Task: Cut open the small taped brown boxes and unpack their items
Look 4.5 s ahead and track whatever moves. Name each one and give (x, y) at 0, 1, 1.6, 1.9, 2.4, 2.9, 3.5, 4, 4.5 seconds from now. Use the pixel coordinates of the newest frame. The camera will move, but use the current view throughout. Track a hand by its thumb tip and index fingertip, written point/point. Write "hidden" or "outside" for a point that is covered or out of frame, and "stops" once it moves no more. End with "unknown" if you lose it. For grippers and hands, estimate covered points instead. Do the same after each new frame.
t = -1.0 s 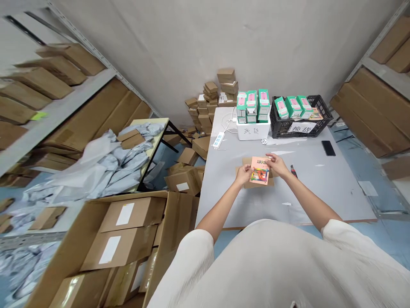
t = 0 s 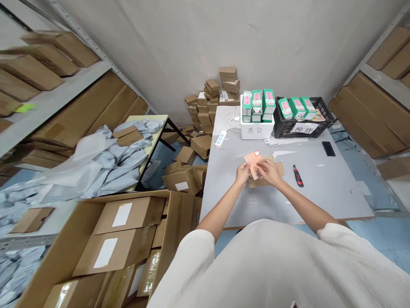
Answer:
pink printed packet: (254, 164) (257, 164) (289, 156) (309, 149) (326, 128) (321, 117) (318, 114) stops
left hand: (252, 159)/(254, 164) (254, 160)/(254, 162) (284, 159)/(282, 159) (305, 158)/(299, 157) (320, 142)/(314, 137) (318, 126)/(314, 126) (313, 123)/(307, 123) (312, 126)/(308, 127) (303, 138)/(299, 138)
right hand: (258, 167)/(256, 165) (263, 167)/(263, 162) (295, 162)/(292, 164) (313, 156)/(309, 156) (327, 136)/(324, 138) (319, 125)/(317, 127) (316, 125)/(315, 123) (313, 128)/(311, 123) (307, 141)/(302, 138)

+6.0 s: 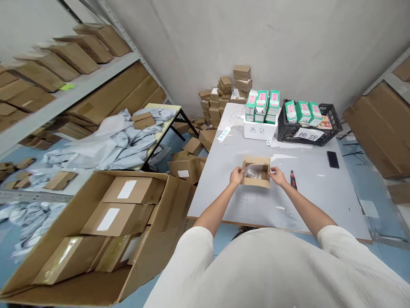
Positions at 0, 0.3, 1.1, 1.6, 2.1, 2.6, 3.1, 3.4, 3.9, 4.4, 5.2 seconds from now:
small opened brown box: (256, 172) (255, 171) (222, 160) (204, 150) stops
left hand: (243, 172)/(243, 170) (243, 176)/(246, 174) (196, 165)/(195, 160) (180, 157)/(179, 154) (193, 169)/(191, 164) (183, 195)/(179, 189) (148, 232)/(144, 225) (123, 255)/(122, 246) (112, 265)/(110, 256) (125, 243)/(123, 238) (143, 240)/(132, 233)
right hand: (269, 173)/(270, 168) (266, 177)/(266, 168) (218, 163)/(222, 153) (202, 157)/(204, 151) (209, 167)/(207, 163) (199, 184)/(195, 183) (164, 214)/(161, 214) (143, 231)/(140, 231) (129, 237)/(127, 236) (139, 217)/(136, 217) (141, 219)/(139, 215)

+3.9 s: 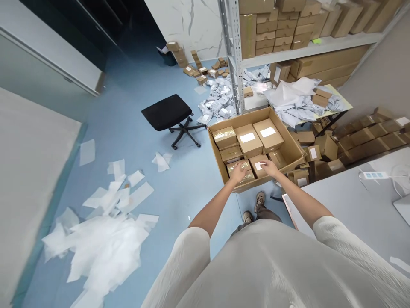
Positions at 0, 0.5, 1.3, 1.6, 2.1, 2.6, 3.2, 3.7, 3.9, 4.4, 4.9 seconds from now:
taped brown box with white label: (248, 139) (248, 139) (248, 139) (246, 140) (246, 140) (247, 139) (250, 139) (259, 137) (274, 140) (334, 175) (359, 208)
left hand: (244, 169)/(245, 162) (247, 161)/(246, 155) (247, 166)/(245, 155) (247, 160)/(244, 152) (246, 157)/(240, 151) (247, 153)/(240, 149) (244, 155)/(243, 150) (245, 152)/(245, 145) (257, 154)/(258, 146) (307, 179)/(313, 171) (331, 207)/(339, 203)
right hand: (260, 165)/(258, 163) (262, 155)/(259, 153) (257, 156)/(256, 151) (256, 154)/(258, 148) (255, 151)/(260, 149) (256, 148)/(262, 145) (261, 148)/(264, 144) (270, 155)/(274, 147) (284, 162)/(288, 154) (342, 205)/(348, 198) (361, 235)/(364, 232)

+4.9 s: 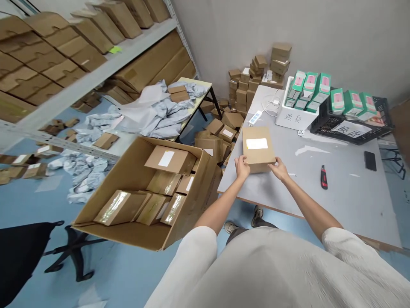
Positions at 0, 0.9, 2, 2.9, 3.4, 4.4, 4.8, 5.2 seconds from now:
taped brown box with white label: (258, 148) (271, 142) stops
taped brown box with white label: (170, 160) (170, 160) (170, 160) (166, 168) (166, 166) (146, 164) (176, 148) (224, 156)
left hand: (246, 165)/(247, 157) (224, 163)/(225, 159) (163, 192)/(162, 187) (186, 183)/(181, 178) (177, 177)/(169, 178) (152, 191)/(134, 185) (179, 184)/(163, 172) (224, 185)/(214, 170)
right hand: (269, 164)/(271, 159) (239, 157)/(239, 150) (179, 172)/(178, 168) (180, 168)/(179, 163) (181, 167)/(180, 161) (161, 177)/(166, 164) (190, 171)/(198, 157) (235, 174)/(241, 165)

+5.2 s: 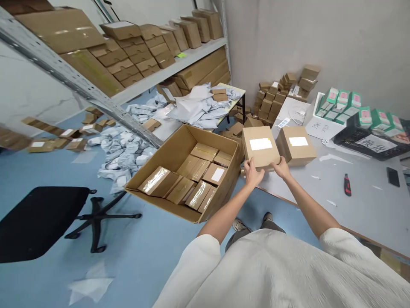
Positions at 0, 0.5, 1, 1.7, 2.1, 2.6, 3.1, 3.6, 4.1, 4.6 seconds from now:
taped brown box with white label: (297, 145) (297, 145) (297, 145) (297, 145) (297, 145) (303, 142) (301, 144) (302, 147) (302, 151) (301, 152)
taped brown box with white label: (261, 147) (272, 154) (272, 152) (278, 144) (278, 143) (275, 142) stops
left hand: (262, 170)/(254, 156) (271, 176)/(267, 164) (268, 169)/(269, 160) (270, 158)/(273, 150) (269, 155)/(272, 149) (296, 156)/(299, 149) (295, 161)/(298, 151) (295, 165)/(299, 156) (295, 169)/(299, 161) (301, 165)/(301, 160)
right hand: (271, 163)/(276, 157) (282, 172)/(282, 161) (282, 172)/(276, 162) (280, 166)/(279, 154) (282, 163)/(281, 155) (304, 159)/(304, 152) (305, 163)/(305, 153) (305, 169)/(305, 158) (304, 175)/(306, 163) (312, 164)/(310, 157)

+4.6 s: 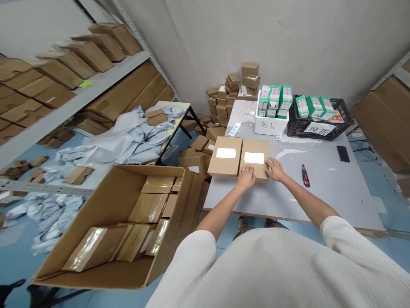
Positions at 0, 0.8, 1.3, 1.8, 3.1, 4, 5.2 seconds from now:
taped brown box with white label: (254, 159) (256, 157) (270, 157) (282, 163) (294, 162) (286, 162) (288, 161)
left hand: (255, 176)/(254, 169) (256, 178)/(255, 168) (256, 174)/(261, 165) (264, 170)/(263, 162) (269, 171)/(266, 160) (265, 158)/(258, 147) (264, 169)/(263, 155)
right hand: (266, 171)/(265, 162) (260, 154)/(260, 143) (277, 159)/(286, 151) (290, 173)/(301, 168) (299, 171)/(302, 163) (297, 159)/(302, 150) (301, 168)/(300, 160)

